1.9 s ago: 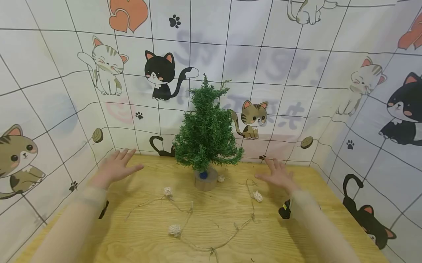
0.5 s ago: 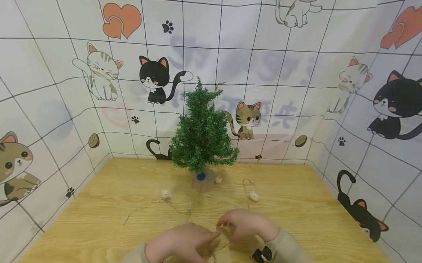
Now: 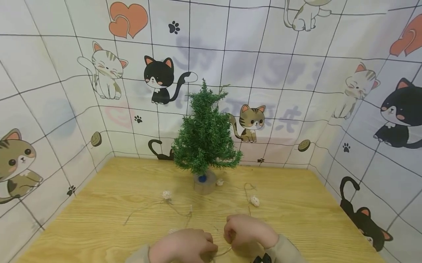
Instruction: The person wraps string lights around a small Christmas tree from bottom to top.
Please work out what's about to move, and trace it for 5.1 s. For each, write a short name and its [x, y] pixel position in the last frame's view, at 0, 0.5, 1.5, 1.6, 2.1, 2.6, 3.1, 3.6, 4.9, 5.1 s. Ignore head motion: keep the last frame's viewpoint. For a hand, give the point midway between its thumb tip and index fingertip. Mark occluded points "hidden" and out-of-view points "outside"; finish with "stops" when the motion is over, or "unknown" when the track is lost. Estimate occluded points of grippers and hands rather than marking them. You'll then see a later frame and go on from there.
twine string lights with white woven balls: [223, 252] [222, 253] [217, 235] [218, 233] [214, 222] [205, 209] [202, 206] [198, 198] [194, 198] [189, 195]
left hand: [218, 262] outside [221, 244] [219, 240] [210, 217] [193, 199] [176, 186] [164, 178] [137, 167] [129, 164]
right hand: [236, 245] [238, 246] [224, 231] [224, 231] [224, 234] [225, 235] [224, 228] [222, 213] [229, 209] [229, 211]

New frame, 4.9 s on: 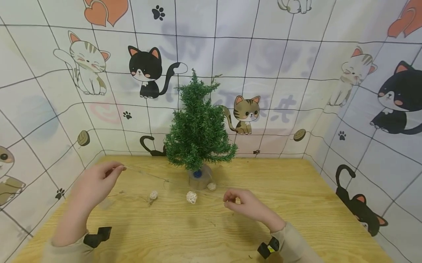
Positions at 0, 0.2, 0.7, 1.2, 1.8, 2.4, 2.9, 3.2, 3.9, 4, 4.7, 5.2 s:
twine string lights with white woven balls: [190, 194] [184, 192] [185, 203] [198, 202] [200, 201] [171, 169] [175, 126] [157, 123] [122, 139] [121, 140] [133, 126] [145, 149]
left hand: [127, 166] [118, 164] [124, 182] [154, 196] [206, 198] [189, 163] [170, 129] [155, 124] [142, 122] [139, 123] [145, 106] [128, 100]
right hand: [226, 204] [226, 206] [227, 203] [227, 200] [218, 183] [222, 163] [203, 136] [184, 136] [175, 154] [170, 177] [135, 199] [165, 206]

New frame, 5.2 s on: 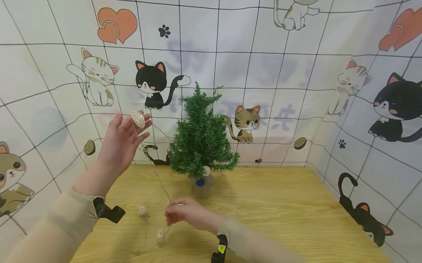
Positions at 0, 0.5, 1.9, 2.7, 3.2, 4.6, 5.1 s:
twine string lights with white woven balls: [150, 157] [166, 167] [200, 135] [207, 108] [211, 77] [221, 89] [225, 113]
left hand: [136, 111] [124, 126] [156, 135] [163, 125] [151, 110] [166, 123] [172, 133]
right hand: [168, 214] [210, 208] [276, 128] [287, 65] [278, 53] [258, 88] [270, 105]

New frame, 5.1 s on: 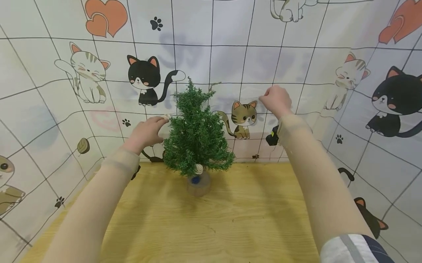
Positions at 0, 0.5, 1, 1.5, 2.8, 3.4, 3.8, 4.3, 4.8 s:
twine string lights with white woven balls: [221, 109] [228, 116] [235, 123] [244, 129] [238, 184] [215, 207] [195, 208] [184, 200] [174, 163]
left hand: [167, 130] [169, 134] [173, 130] [160, 127] [235, 205] [221, 238] [193, 234] [181, 227] [166, 183]
right hand: [267, 101] [288, 107] [300, 120] [319, 122] [239, 188] [213, 200] [214, 186] [219, 155] [227, 131]

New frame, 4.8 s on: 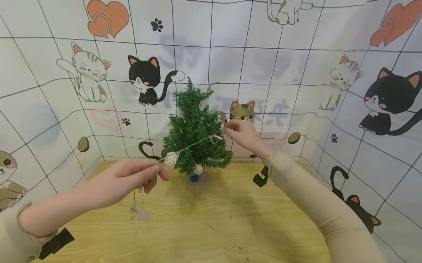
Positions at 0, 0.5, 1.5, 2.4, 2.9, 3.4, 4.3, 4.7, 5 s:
twine string lights with white woven balls: [173, 159] [164, 156] [146, 130] [139, 128] [151, 109] [153, 130] [174, 116] [170, 100] [166, 89]
left hand: [165, 176] [155, 165] [131, 134] [133, 127] [146, 101] [127, 98] [129, 110] [140, 111] [145, 110]
right hand: [225, 129] [218, 151] [209, 128] [200, 137] [151, 174] [171, 169] [206, 104] [205, 78] [201, 63]

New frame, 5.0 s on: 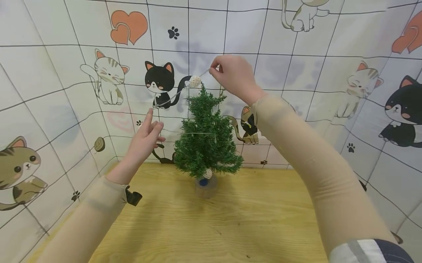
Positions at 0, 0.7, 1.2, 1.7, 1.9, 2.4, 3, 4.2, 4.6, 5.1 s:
twine string lights with white woven balls: [179, 94] [180, 88] [185, 104] [200, 120] [201, 124] [206, 129] [207, 127] [209, 127] [210, 123] [211, 122]
left hand: [159, 114] [166, 111] [174, 110] [179, 114] [181, 116] [181, 122] [174, 114] [192, 99] [211, 106] [212, 108]
right hand: [214, 69] [221, 58] [226, 71] [234, 84] [238, 92] [247, 102] [263, 90] [244, 98] [226, 109] [213, 112]

